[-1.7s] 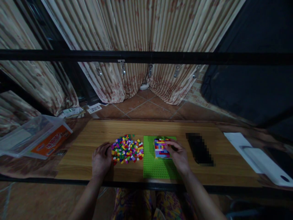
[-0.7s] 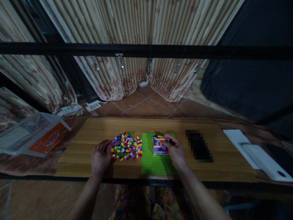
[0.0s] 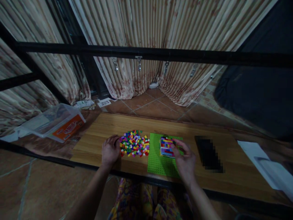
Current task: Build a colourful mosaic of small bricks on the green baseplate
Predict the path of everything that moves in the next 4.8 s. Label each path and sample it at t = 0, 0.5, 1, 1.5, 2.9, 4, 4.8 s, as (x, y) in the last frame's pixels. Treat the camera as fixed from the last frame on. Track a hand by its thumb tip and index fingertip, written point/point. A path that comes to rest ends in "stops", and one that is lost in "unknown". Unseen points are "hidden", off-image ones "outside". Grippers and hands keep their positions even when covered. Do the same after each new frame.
small red brick: hidden hidden hidden hidden (146, 145) (150, 158) (185, 151)
small yellow brick: hidden hidden hidden hidden (145, 141) (147, 156) (145, 155)
left hand: (119, 140)/(120, 138) (118, 141)/(121, 138) (118, 141)/(120, 138) (118, 141)/(120, 138) (118, 141)/(121, 139) (150, 160)/(150, 162) (147, 158)/(146, 158)
right hand: (173, 146)/(173, 141) (151, 146)/(146, 146) (150, 145)/(143, 146) (145, 146)/(145, 145) (147, 143)/(145, 144) (149, 162)/(147, 159) (184, 151)/(183, 150)

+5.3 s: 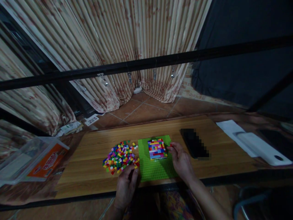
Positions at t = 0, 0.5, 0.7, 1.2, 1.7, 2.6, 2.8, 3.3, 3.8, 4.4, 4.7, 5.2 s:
small red brick: (168, 147) (160, 143) (159, 143) (160, 143) (160, 143) (160, 142) (163, 143) (161, 143) (161, 142) hidden hidden hidden
small yellow brick: (136, 167) (136, 166) (135, 167) (135, 167) (136, 167) (136, 167) (136, 167) (136, 167) (135, 166) (137, 171) (139, 170) (166, 147)
left hand: (137, 170)/(139, 169) (137, 170)/(139, 169) (137, 170)/(138, 168) (137, 170)/(139, 169) (137, 170)/(139, 169) (137, 170)/(139, 168) (137, 170)/(139, 169) (137, 170)/(139, 168) (137, 170)/(138, 167) (139, 174)/(143, 170) stops
right hand: (171, 148)/(169, 145) (162, 146)/(159, 143) (162, 145)/(158, 143) (163, 144)/(158, 144) (161, 146)/(158, 144) (163, 145)/(159, 142) (166, 143)/(164, 141) (161, 142)/(162, 140) (161, 142)/(161, 140) (139, 169)/(135, 166) (141, 171)/(138, 173) (167, 147)/(167, 147)

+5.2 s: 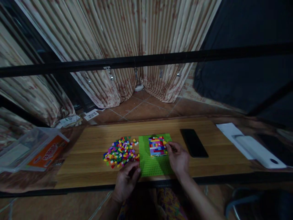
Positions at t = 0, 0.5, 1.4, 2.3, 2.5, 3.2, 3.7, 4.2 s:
small yellow brick: hidden hidden hidden hidden hidden (137, 155) (167, 144) (164, 142)
left hand: (140, 170)/(142, 166) (140, 170)/(142, 167) (140, 171)/(142, 166) (139, 172)/(142, 171) (137, 173)/(142, 173) (137, 173)/(140, 173) (138, 172)/(142, 171) (138, 171)/(142, 170)
right hand: (168, 144)/(168, 145) (163, 146)/(163, 144) (163, 141)/(164, 144) (154, 149)/(153, 148) (143, 157)/(138, 157) (140, 155)/(137, 157) (168, 145)/(169, 145) (165, 143)/(164, 143)

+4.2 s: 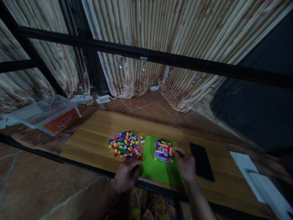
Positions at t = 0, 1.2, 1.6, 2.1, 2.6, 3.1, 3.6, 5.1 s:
small yellow brick: hidden hidden hidden (136, 151) (160, 156) (174, 152) (172, 152) (171, 152)
left hand: (140, 168)/(143, 168) (140, 169)/(143, 169) (138, 171)/(142, 172) (137, 173)/(142, 173) (137, 170)/(142, 170) stops
right hand: (173, 150)/(171, 149) (172, 147)/(172, 147) (151, 148)/(148, 147) (138, 152)/(134, 153) (161, 158)/(159, 156) (175, 154)/(174, 152) (173, 152)/(173, 150) (172, 148)/(172, 147)

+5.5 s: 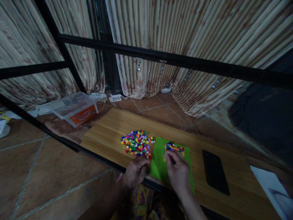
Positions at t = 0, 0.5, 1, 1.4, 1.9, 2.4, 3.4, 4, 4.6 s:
small red brick: (150, 157) (149, 156) (164, 157) (181, 158) (157, 164) (153, 165) (151, 165) (153, 164) (154, 165)
left hand: (145, 166)/(151, 168) (144, 165)/(150, 168) (145, 165)/(150, 169) (146, 165)/(150, 170) (150, 167)/(153, 163) (152, 169)/(153, 166) (152, 169)/(153, 166) (153, 170)/(157, 164) (152, 169)/(155, 164)
right hand: (167, 156)/(164, 153) (153, 158)/(148, 157) (167, 160)/(164, 160) (180, 161)/(180, 159) (159, 166)/(157, 163) (155, 167)/(153, 166) (154, 166)/(151, 167) (155, 164)/(151, 171) (156, 166)/(152, 166)

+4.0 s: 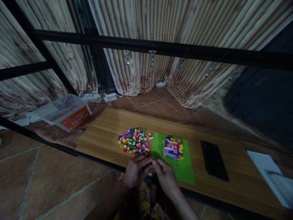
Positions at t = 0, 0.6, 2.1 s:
small red brick: (152, 161) (153, 162) (184, 151)
right hand: (154, 161)/(151, 168) (155, 162)/(152, 163) (187, 149)/(184, 151)

